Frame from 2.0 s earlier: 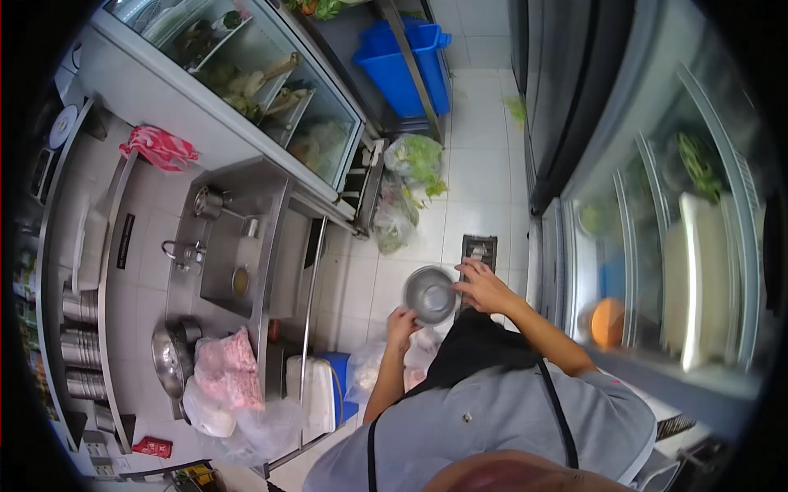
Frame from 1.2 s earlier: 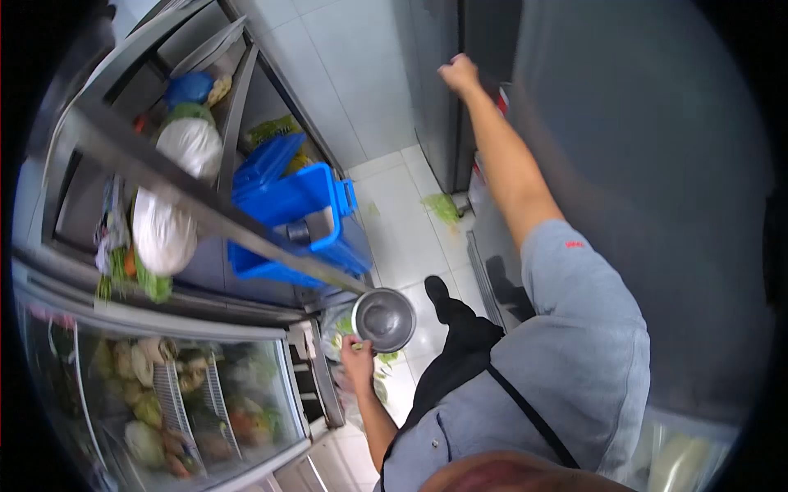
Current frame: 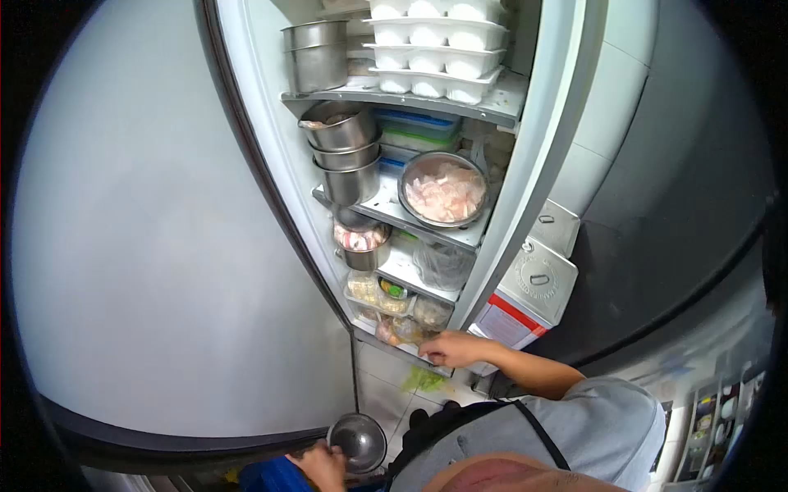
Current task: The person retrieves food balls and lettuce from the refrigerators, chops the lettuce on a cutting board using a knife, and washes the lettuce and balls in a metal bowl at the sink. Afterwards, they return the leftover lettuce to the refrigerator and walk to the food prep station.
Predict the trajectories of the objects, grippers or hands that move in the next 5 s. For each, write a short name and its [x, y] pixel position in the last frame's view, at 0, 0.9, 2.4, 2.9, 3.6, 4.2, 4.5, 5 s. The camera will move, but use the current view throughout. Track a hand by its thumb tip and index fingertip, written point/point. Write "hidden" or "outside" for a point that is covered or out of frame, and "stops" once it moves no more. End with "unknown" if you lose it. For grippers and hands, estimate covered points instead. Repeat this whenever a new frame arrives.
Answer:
shallow steel bowl: [357, 443] [548, 291] stops
solid refrigerator door: [185, 246] [329, 301] stops
deep steel container of food balls: [316, 55] [316, 55] [316, 55] hidden hidden hidden hidden [460, 342]
left hand: [335, 447]/[328, 448] [391, 315]/[384, 313] [282, 314]/[271, 299] [284, 176]/[272, 161] [323, 290]/[342, 257] [422, 338]/[446, 329] [433, 327]/[462, 324] [434, 325]/[461, 327]
right hand: [434, 355]/[424, 350] [553, 306]/[555, 306] [384, 197]/[376, 180] [287, 32]/[304, 22] [342, 287]/[342, 256] [456, 329]/[455, 322] [514, 297]/[519, 294] [491, 334]/[484, 320]

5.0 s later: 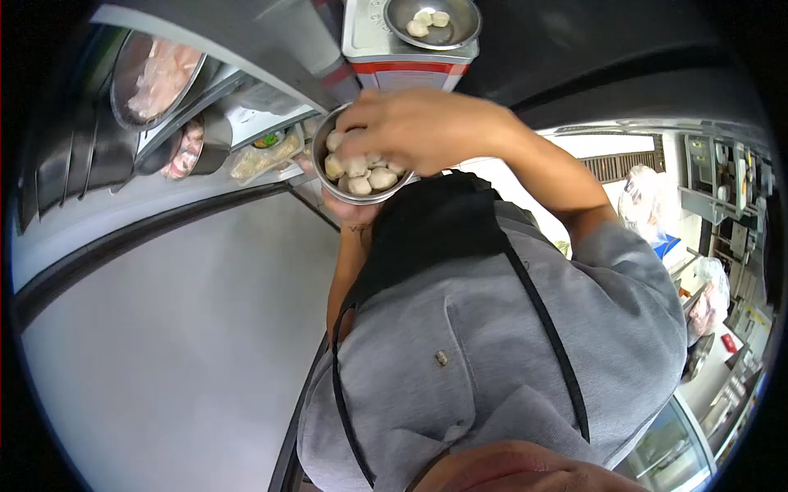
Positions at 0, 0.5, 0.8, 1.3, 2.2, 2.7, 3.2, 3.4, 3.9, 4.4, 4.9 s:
shallow steel bowl: [432, 21] [432, 21] [432, 21] [432, 21] [432, 21] [441, 40] [512, 185] [570, 192] [671, 225] [697, 259] [687, 253]
solid refrigerator door: [179, 344] [179, 344] [179, 344] [179, 344] [179, 344] [190, 343] [378, 296] [530, 277] hidden hidden hidden
deep steel container of food balls: [362, 157] [367, 171] [370, 173] [159, 288] hidden hidden hidden hidden hidden hidden hidden
handful of white food balls: [427, 22] [427, 22] [427, 22] [427, 22] [427, 22] [442, 41] [512, 187] [570, 194] [671, 227] [697, 258] [686, 252]
left hand: [315, 168]/[350, 139] [323, 180]/[346, 154] [325, 184]/[346, 158] [199, 326]/[173, 227] unknown
right hand: [374, 157]/[347, 149] [371, 190]/[350, 177] [382, 179]/[352, 176] [423, 49]/[400, 24] [485, 75]/[489, 37] [473, 77]/[477, 61] [543, 200]/[547, 192] [590, 211]/[595, 203] [682, 277]/[692, 274] [614, 478]/[598, 487] [606, 451]/[587, 469]

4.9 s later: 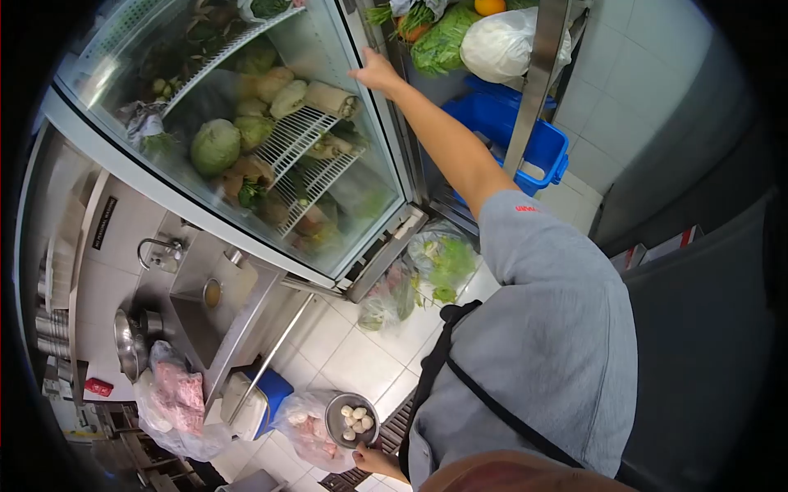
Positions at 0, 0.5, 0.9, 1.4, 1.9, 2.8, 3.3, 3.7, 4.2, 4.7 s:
shallow steel bowl: [352, 421] [354, 376] [381, 303] [394, 283] [375, 309] [366, 291] [388, 281] [372, 297] [377, 295] [360, 330]
handful of white food balls: [356, 421] [357, 378] [380, 303] [391, 285] [373, 312] [365, 295] [386, 287] [371, 300] [376, 297] [363, 332]
green plastic bag of lettuce: [445, 42] [447, 31] outside outside outside outside outside outside [448, 11] [383, 73]
left hand: [358, 440]/[360, 440] [356, 399]/[361, 404] [371, 331]/[374, 341] [381, 309]/[382, 319] [369, 333]/[373, 341] [357, 317]/[361, 325] [377, 308]/[381, 317] [365, 320]/[367, 329] [368, 320]/[370, 328] [364, 352]/[368, 357]
right hand: [348, 69]/[367, 44] [440, 45]/[442, 40] outside outside outside/[415, 5] outside outside outside [423, 25]/[432, 14] [405, 150]/[397, 126]

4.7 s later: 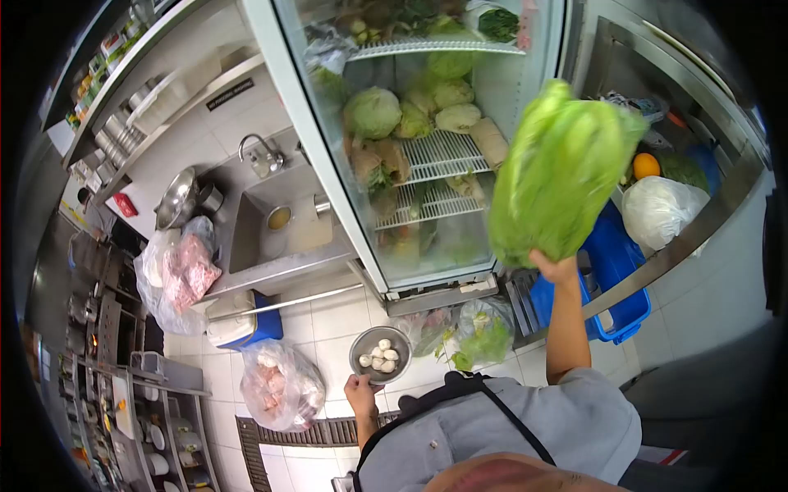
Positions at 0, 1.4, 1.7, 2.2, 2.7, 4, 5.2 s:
shallow steel bowl: [380, 354] [213, 456] [207, 472] outside outside [140, 488] [140, 488]
handful of white food balls: [380, 357] [217, 456] [209, 473] outside outside [141, 488] [141, 488]
green plastic bag of lettuce: [560, 175] [228, 390] [200, 391] [157, 434] [137, 463] stops
orange-handled knife: hidden hidden [127, 403] [127, 403] [127, 403] [136, 410] outside
left hand: [367, 371]/[367, 377] [215, 465]/[219, 463] [216, 484]/[216, 485] outside outside [145, 474]/[145, 475] outside
right hand: [530, 249]/[537, 223] [210, 396]/[210, 394] [190, 398]/[187, 394] [139, 436]/[136, 435] [130, 441]/[124, 437] [129, 412]/[131, 411] outside

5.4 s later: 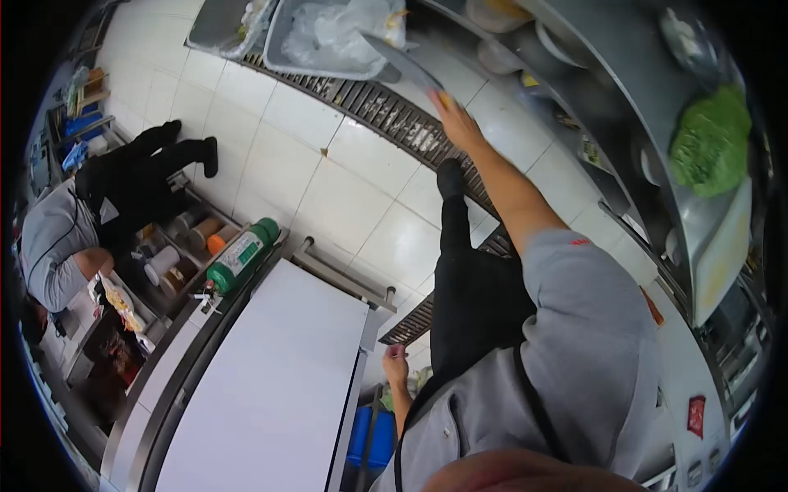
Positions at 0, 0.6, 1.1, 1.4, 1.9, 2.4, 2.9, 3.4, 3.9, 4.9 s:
green plastic bag of lettuce: [712, 141] [712, 141] [725, 178] [746, 197] [719, 152] [725, 171] [737, 195] stops
orange-handled knife: [419, 77] [712, 277] [724, 278] [729, 270] [729, 270] [729, 270] [729, 270] [729, 270] [729, 270] [744, 210]
left hand: [401, 343]/[402, 346] [733, 180]/[734, 164] [756, 174]/[755, 166] unknown
right hand: [445, 111]/[433, 88] [688, 322]/[708, 317] [728, 279]/[734, 272] [758, 231]/[766, 222] [740, 183]/[745, 177] [744, 206]/[745, 196] [746, 221]/[751, 209] [745, 214]/[745, 206] [747, 189]/[751, 168] [742, 238]/[739, 236]

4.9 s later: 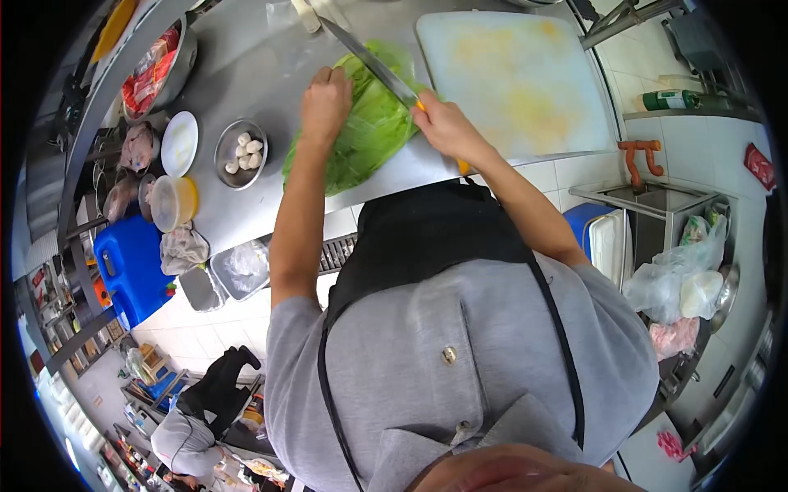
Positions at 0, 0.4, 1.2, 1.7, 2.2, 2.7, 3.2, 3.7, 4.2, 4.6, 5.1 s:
orange-handled knife: [396, 86] [374, 54] [506, 84] [576, 164] [576, 140] [564, 137] [530, 131] [526, 127] [528, 126] [490, 142] [567, 86]
head of green lettuce: hidden hidden [448, 19] [511, 115] [513, 121] [510, 119] [507, 120] [519, 117] [516, 116] [520, 116] [537, 119]
left hand: [351, 78]/[343, 69] [341, 71]/[328, 58] outside [526, 96]/[528, 74] [505, 114]/[509, 102] [490, 118]/[491, 96] [469, 121]/[471, 99] [483, 119]/[487, 99] [467, 115]/[465, 96] [447, 127]/[441, 108] [514, 139]/[513, 82]
right hand: [414, 108]/[424, 102] [392, 73]/[399, 68] [527, 113]/[533, 93] [579, 187]/[585, 183] [575, 170]/[586, 168] [564, 172]/[571, 170] [542, 169]/[549, 167] [535, 157]/[542, 156] [534, 162]/[540, 162] [506, 177]/[513, 174] [587, 119]/[594, 107]

